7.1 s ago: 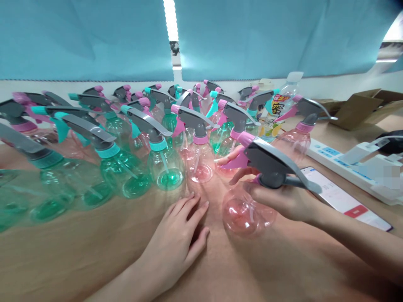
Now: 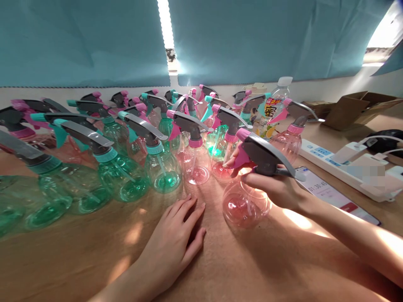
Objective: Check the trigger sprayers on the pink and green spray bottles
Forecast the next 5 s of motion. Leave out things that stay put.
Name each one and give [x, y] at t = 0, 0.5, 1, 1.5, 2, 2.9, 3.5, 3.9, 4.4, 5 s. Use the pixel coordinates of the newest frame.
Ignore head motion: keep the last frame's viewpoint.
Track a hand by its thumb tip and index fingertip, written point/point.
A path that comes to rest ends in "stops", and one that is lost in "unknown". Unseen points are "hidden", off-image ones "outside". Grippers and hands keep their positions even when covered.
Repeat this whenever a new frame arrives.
pink spray bottle with grey trigger head: [250, 187] [249, 187] [248, 187] [247, 189] [264, 189] [259, 146] [256, 143] stops
pink spray bottle with grey trigger head: [288, 141] [288, 141] [288, 141] [288, 141] [288, 141] [288, 141] [288, 141] [288, 141] [309, 136] [260, 221]
left hand: [202, 228]/[207, 206] [202, 228]/[206, 206] [202, 228]/[206, 206] [201, 228]/[206, 207] [202, 226]/[206, 208] [244, 215]/[249, 200] [244, 213]/[248, 198] [246, 211]/[249, 195] [255, 213]/[259, 199] unknown

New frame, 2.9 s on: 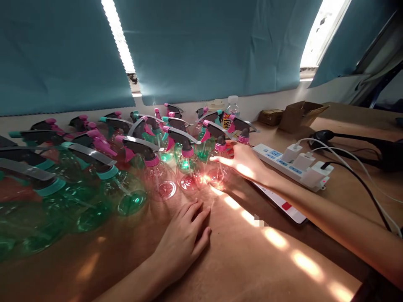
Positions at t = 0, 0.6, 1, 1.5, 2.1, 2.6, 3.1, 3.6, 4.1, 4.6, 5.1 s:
pink spray bottle with grey trigger head: [241, 141] [241, 141] [241, 141] [249, 149] [196, 237] [148, 278] [136, 263] [143, 247] [145, 243] stops
left hand: [207, 228]/[212, 212] [207, 226]/[212, 210] [208, 224]/[212, 207] [215, 224]/[220, 209] unknown
right hand: [211, 158]/[217, 149] [222, 155]/[226, 148] [243, 142]/[247, 137] [246, 137]/[248, 136] [192, 235]/[191, 221] [92, 298]/[83, 265] [113, 245]/[115, 231] [125, 227]/[134, 224] [133, 224]/[130, 222] [136, 225]/[121, 219] [137, 225]/[118, 216]

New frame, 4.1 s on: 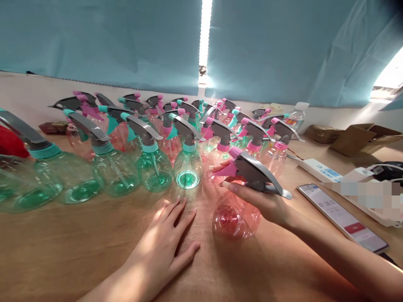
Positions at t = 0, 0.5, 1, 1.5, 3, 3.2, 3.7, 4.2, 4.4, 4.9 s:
pink spray bottle with grey trigger head: [239, 204] [240, 204] [240, 203] [241, 203] [244, 204] [244, 204] [244, 204] [245, 204] [245, 204] [248, 204]
left hand: [195, 243]/[196, 211] [194, 242]/[195, 212] [194, 242]/[195, 211] [195, 242]/[195, 211] [209, 223]/[210, 208] [210, 221]/[212, 208] [208, 223]/[211, 205] stops
right hand: [226, 186]/[230, 183] [225, 188]/[221, 178] [226, 189]/[224, 174] [227, 188]/[221, 167] [228, 187]/[221, 169] [228, 188]/[221, 173] [228, 187]/[228, 182] [228, 188]/[220, 167] [228, 188]/[221, 164] [228, 187]/[242, 188]

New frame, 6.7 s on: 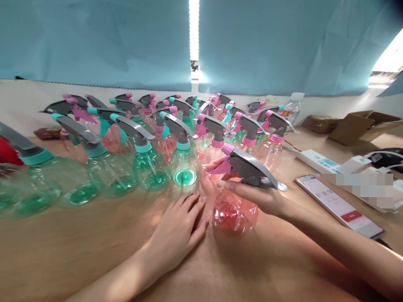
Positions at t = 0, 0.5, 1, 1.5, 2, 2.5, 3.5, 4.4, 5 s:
right hand: [221, 184]/[215, 177] [222, 185]/[223, 181] [221, 185]/[220, 178] [220, 184]/[216, 182] [225, 186]/[238, 188] [222, 185]/[216, 176] [221, 183]/[232, 185] [222, 184]/[224, 182] [224, 188]/[237, 189]

